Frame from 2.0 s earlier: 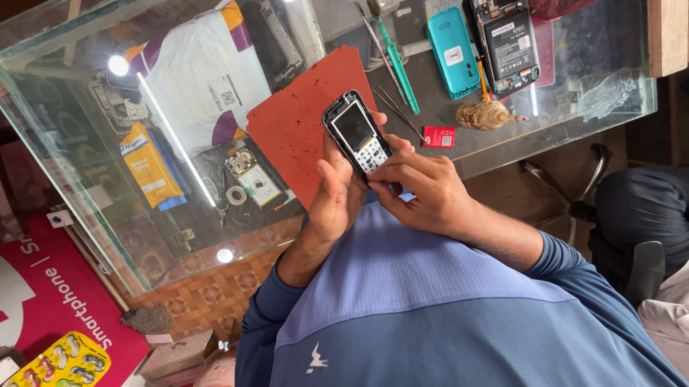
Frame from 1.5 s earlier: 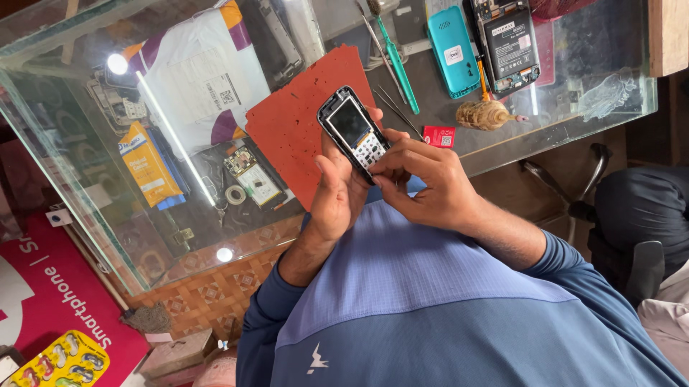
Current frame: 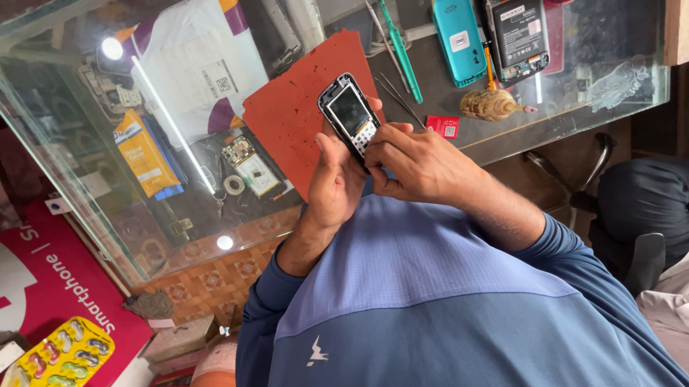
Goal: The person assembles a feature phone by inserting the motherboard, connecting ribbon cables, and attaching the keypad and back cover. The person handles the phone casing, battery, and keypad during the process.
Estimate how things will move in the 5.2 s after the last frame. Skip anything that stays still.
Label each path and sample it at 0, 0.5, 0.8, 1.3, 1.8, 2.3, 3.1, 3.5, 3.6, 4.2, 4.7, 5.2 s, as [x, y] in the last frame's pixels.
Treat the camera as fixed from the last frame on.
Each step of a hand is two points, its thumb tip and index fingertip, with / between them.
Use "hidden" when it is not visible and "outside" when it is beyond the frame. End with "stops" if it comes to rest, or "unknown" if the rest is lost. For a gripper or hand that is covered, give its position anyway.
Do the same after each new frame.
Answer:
black feature phone body: [352, 118] [350, 120] [350, 120] [352, 118] [347, 121] [326, 134] [346, 144] [352, 141] [352, 141] [352, 137] [332, 147] [339, 145]
red phone battery: [442, 127] [442, 127] [442, 127] [442, 127] [442, 127] [433, 127] [386, 169] [361, 163] [360, 162] [362, 158] [344, 160] hidden
teal phone back cover: [460, 39] [460, 39] [460, 39] [460, 39] [460, 39] [460, 39] [460, 39] [460, 39] [460, 39] [460, 39] [459, 37] [430, 56]
left hand: [311, 136]/[361, 97] [332, 129]/[357, 97] [337, 128]/[358, 87] [337, 126]/[360, 86] [327, 124]/[353, 98] [344, 125]/[316, 94] [320, 122]/[370, 90] [326, 121]/[370, 93] [328, 121]/[372, 95] [331, 122]/[364, 93] [331, 130]/[330, 101] [337, 154]/[324, 105]
right hand: [375, 168]/[377, 160] [375, 165]/[376, 158] [374, 164]/[377, 157] [374, 163]/[377, 156] [375, 163]/[379, 155] [434, 142]/[440, 111] [397, 184]/[376, 170] [366, 167]/[374, 145] [367, 166]/[371, 144] [361, 183]/[354, 148] [439, 84]/[469, 53] [428, 92]/[436, 84]

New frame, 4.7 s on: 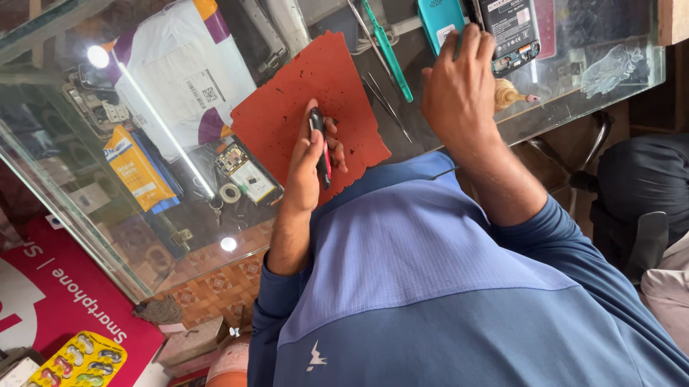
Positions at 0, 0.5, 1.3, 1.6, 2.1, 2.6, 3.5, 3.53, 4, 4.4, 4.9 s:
black feature phone body: [320, 147] [327, 145] [315, 143] [316, 143] [284, 150] [307, 148] [283, 155] [286, 154] [315, 143] [318, 140] [338, 163]
teal phone back cover: [441, 24] [411, 47] [389, 70] stops
teal front casing with keypad: hidden [453, 32] [434, 11] [431, 15] [340, 107] [341, 102] [341, 121] [340, 123] [318, 141] [324, 139] [350, 161]
left hand: [316, 130]/[315, 99] [324, 154]/[309, 103] [294, 138]/[317, 113] [291, 132]/[322, 113] [267, 143]/[291, 122] [280, 141]/[315, 110] [256, 151]/[288, 123] [259, 150]/[291, 122] [278, 132]/[317, 103] [287, 126]/[320, 96] [341, 164]/[340, 148]
right hand: [427, 73]/[457, 39] [416, 83]/[424, 74] [440, 36]/outside [435, 29]/[437, 10] [356, 153]/[343, 104] [312, 145]/[320, 100] [353, 163]/[332, 80] [352, 164]/[331, 80] [336, 184]/[307, 96] [337, 183]/[311, 95] [354, 166]/[341, 144]

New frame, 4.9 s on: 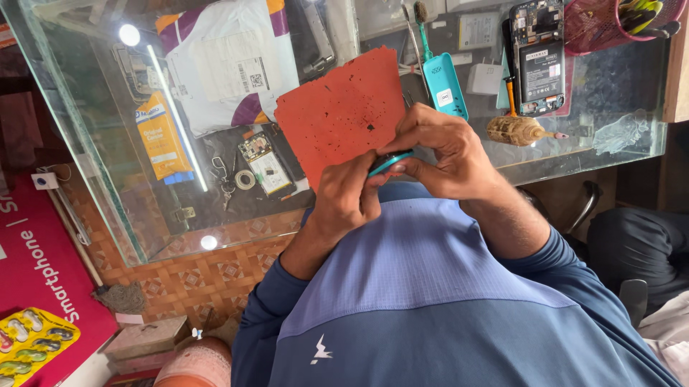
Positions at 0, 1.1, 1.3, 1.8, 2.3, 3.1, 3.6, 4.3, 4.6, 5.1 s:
black feature phone body: [390, 158] [387, 147] [386, 150] [389, 153] [378, 147] [418, 119] stops
red phone battery: hidden [383, 153] [380, 158] [393, 166] [392, 163] [423, 128] stops
teal front casing with keypad: [390, 163] [369, 141] [369, 147] hidden hidden hidden hidden hidden hidden hidden
orange-handled screwdriver: [510, 95] [510, 95] [510, 95] [510, 95] [510, 95] [510, 95] [506, 80] [490, 99] [479, 112] [425, 94]
left hand: [378, 166]/[378, 151] [341, 171]/[345, 156] [345, 169]/[349, 158] [362, 172]/[362, 161] [373, 180]/[367, 189] [432, 113]/[429, 117] [431, 103]/[430, 100] [362, 128]/[360, 127] [350, 125]/[341, 119] [365, 138]/[341, 129]
right hand: [388, 170]/[382, 147] [379, 169]/[384, 136] [378, 167]/[385, 146] [372, 150]/[374, 138] [354, 155]/[358, 120] [594, 58]/[553, 66] [484, 102]/[478, 74] [556, 68]/[549, 50] [476, 107]/[481, 113] [406, 100]/[441, 82]

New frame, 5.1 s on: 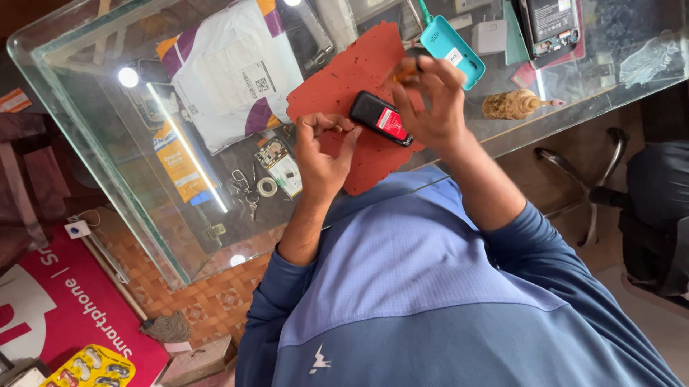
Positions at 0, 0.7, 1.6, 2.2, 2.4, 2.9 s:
orange-handled screwdriver: [403, 76] [396, 125] [376, 102] [372, 100] [373, 99] hidden
left hand: [358, 129]/[331, 124] [369, 132]/[339, 125] [353, 123]/[354, 94] [385, 136]/[342, 95] [378, 135]/[346, 95] [348, 156]/[317, 137]
right hand: [393, 85]/[424, 61] [385, 132]/[422, 118] [380, 108]/[392, 89] [372, 103]/[389, 86] [370, 109]/[383, 88] [339, 162]/[325, 139]

